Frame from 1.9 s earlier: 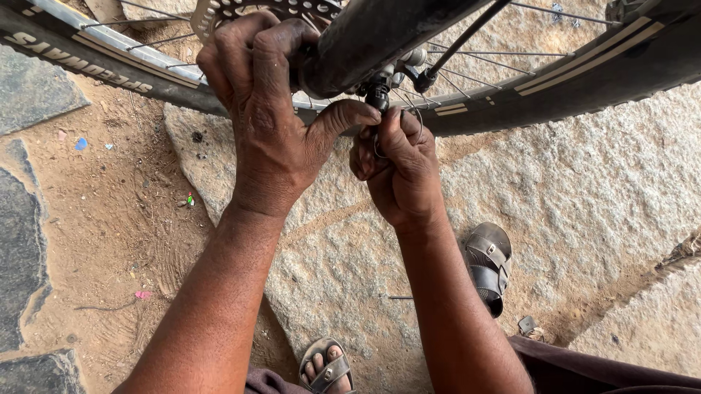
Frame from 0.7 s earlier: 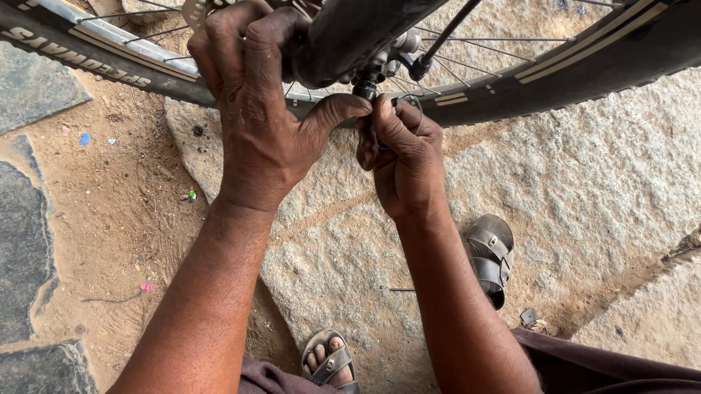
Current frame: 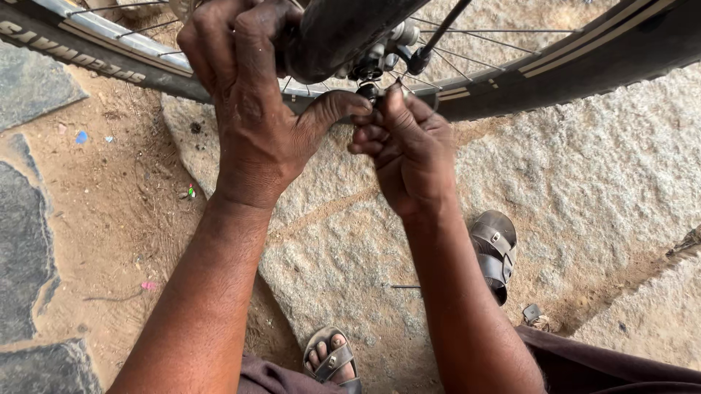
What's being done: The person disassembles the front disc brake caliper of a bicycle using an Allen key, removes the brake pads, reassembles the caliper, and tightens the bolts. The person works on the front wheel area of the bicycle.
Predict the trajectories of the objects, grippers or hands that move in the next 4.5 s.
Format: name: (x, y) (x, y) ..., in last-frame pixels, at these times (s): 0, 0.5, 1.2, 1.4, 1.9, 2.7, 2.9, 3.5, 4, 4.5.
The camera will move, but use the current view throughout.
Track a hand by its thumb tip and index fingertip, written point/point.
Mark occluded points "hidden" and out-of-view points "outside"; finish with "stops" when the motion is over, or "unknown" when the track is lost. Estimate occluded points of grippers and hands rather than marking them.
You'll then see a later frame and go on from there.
black and silver disc brake caliper: (375, 81) (369, 82) (365, 86) (361, 83) (364, 83) (361, 82) (359, 82) (362, 79) (358, 76) (359, 89)
left hand: (369, 115)/(284, 4) (360, 99)/(281, 20) (355, 94)/(274, 18) (350, 92)/(275, 23) (360, 55)/(266, 9) (348, 74)/outside (342, 75)/(251, 3) (347, 71)/(259, 5) (331, 88)/outside (324, 114)/(326, 118)
right hand: (400, 92)/(379, 108) (386, 95)/(375, 92) (380, 105)/(387, 91) (375, 102)/(381, 88) (374, 102)/(383, 90) (372, 95)/(382, 82) (371, 95)/(382, 78) (366, 95)/(377, 79) (367, 93)/(378, 76) (372, 109)/(386, 98)

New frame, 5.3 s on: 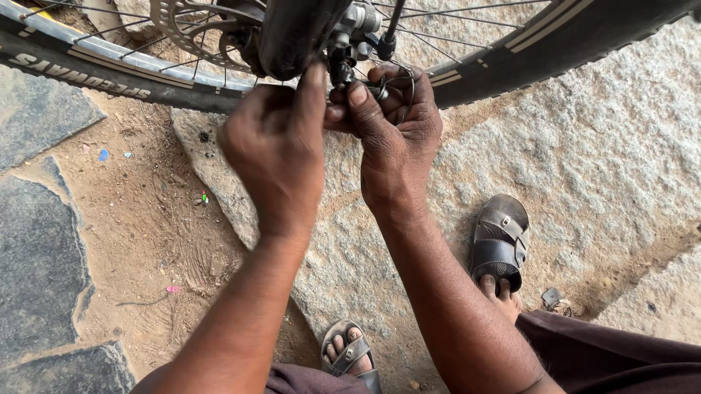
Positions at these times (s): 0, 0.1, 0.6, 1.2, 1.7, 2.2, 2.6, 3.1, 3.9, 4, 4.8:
black and silver disc brake caliper: (348, 60) (348, 61) (339, 57) (352, 43) (355, 30) (355, 22) (358, 17) (356, 27) (353, 28) (351, 32) (351, 24)
left hand: (315, 68)/(315, 91) (299, 59)/(237, 50) (318, 84)/outside (329, 86)/outside (336, 54)/outside (351, 40)/outside (343, 26)/outside (348, 37)/outside (335, 46)/outside (343, 69)/outside (332, 52)/outside
right hand: (360, 89)/(374, 76) (360, 90)/(373, 74) (348, 85)/(361, 73) (362, 66)/(377, 57) (361, 48)/(378, 35) (352, 44)/(373, 36) (358, 38)/(372, 30) (360, 56)/(375, 41) (354, 47)/(366, 38) stops

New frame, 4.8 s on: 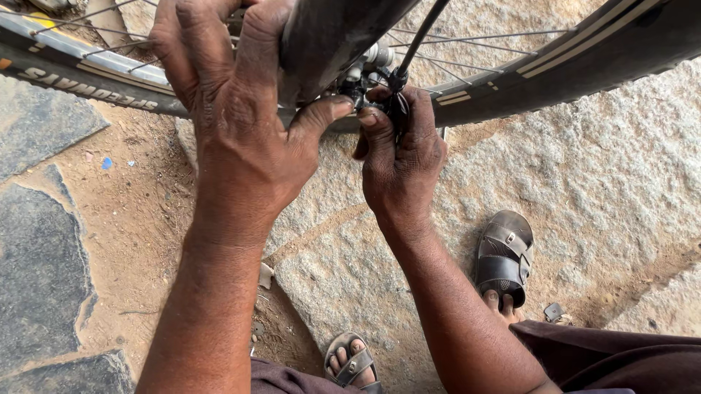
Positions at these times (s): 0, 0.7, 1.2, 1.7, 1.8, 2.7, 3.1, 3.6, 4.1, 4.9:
L-shaped Allen key: (414, 298) (414, 298) (414, 298) hidden hidden hidden (330, 189) (363, 174) (369, 174) (370, 169)
black and silver disc brake caliper: (363, 88) (364, 88) (389, 91) (414, 93) (403, 83) (397, 104) (390, 106) (384, 106) stops
left hand: (341, 114)/(289, 13) (331, 118)/(272, 6) (365, 242)/(378, 244) (472, 284)/(466, 254) (482, 290)/(464, 254) (390, 235)/(397, 230) (323, 201)/(321, 195) (357, 199)/(359, 197) (359, 199)/(365, 199) (365, 194)/(370, 199)
right hand: (364, 109)/(376, 96) (366, 108)/(378, 91) (390, 111)/(392, 97) (406, 110)/(411, 94) (404, 109)/(404, 105) (401, 126)/(409, 105) (395, 129)/(402, 112) (386, 126)/(394, 112) stops

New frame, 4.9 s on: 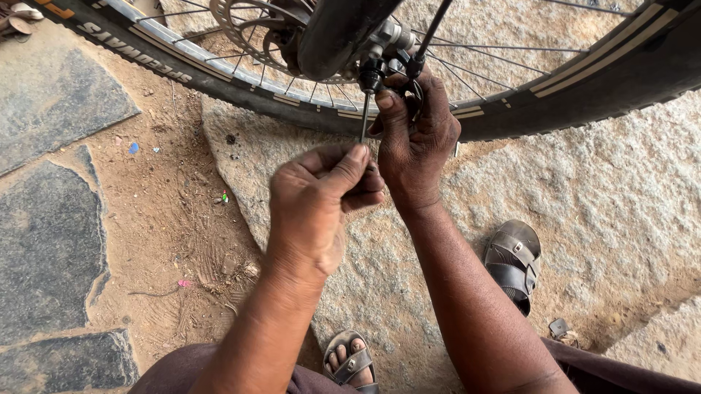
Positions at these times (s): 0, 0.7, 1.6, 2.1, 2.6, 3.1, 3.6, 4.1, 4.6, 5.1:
L-shaped Allen key: (364, 126) (354, 120) (325, 115) (333, 112) (338, 107) (334, 88) (316, 105) (329, 96) (337, 99) (337, 90)
black and silver disc brake caliper: (382, 68) (379, 64) (366, 53) stops
left hand: (357, 153)/(362, 160) (346, 133)/(358, 145) (346, 132)/(321, 93) (328, 132)/(334, 137) (332, 119)/(340, 130) (332, 97)/(334, 95) (347, 99)/(289, 59) (319, 114)/(299, 76) (329, 131)/(336, 133) (329, 114)/(339, 124)
right hand: (385, 89)/(395, 76) (380, 85)/(390, 76) (369, 76)/(378, 74) (368, 78)/(376, 76) (370, 80)/(379, 76) (366, 77)/(380, 70) (371, 79)/(382, 69) (364, 78)/(375, 71) (365, 79)/(377, 74) (364, 81)/(380, 67)

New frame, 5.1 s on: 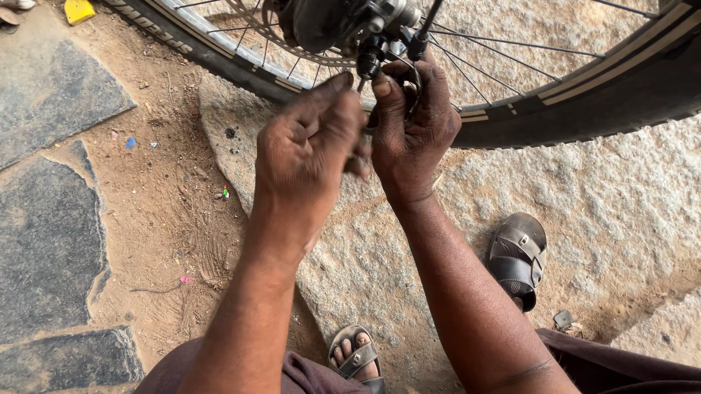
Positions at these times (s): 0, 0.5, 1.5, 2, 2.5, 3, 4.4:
black and silver disc brake caliper: (383, 50) (382, 44) (393, 30) (395, 25) (398, 20) (410, 17) (404, 7)
left hand: (352, 113)/(360, 123) (358, 92)/outside (374, 52)/outside (373, 53)/outside (372, 44)/outside (377, 38)/outside (374, 33)/outside
right hand: (384, 76)/(400, 61) (385, 74)/(397, 61) (386, 69)/(401, 83) (386, 60)/(425, 21) (388, 49)/(403, 17) (390, 41)/(411, 15) (384, 37)/(400, 0)

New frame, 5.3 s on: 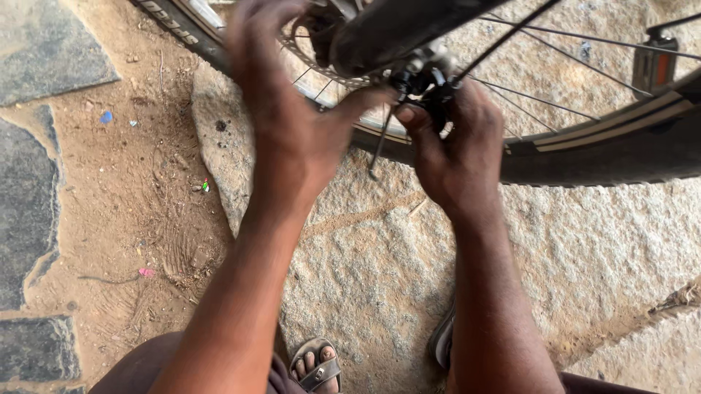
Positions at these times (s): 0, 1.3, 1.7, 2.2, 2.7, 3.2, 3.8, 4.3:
L-shaped Allen key: (380, 142) (390, 148) (412, 142) (412, 142) (412, 142) (412, 142) (412, 142) (391, 172)
black and silver disc brake caliper: (419, 83) (411, 98) (431, 80) (428, 71) (430, 75) (416, 68) (410, 63) (382, 116)
left hand: (389, 96)/(292, 15) (378, 137)/(378, 139) (400, 104)/(399, 70) (396, 93)/(395, 66) (385, 77)/(398, 45) (377, 68)/(398, 58) (374, 65)/(379, 55) (360, 112)/(359, 79)
right hand: (395, 103)/(416, 95) (391, 121)/(423, 81) (407, 99)/(427, 88) (406, 93)/(428, 72) (400, 96)/(425, 82) (387, 91)/(413, 87) (381, 77)/(417, 69) (351, 200)/(345, 216)

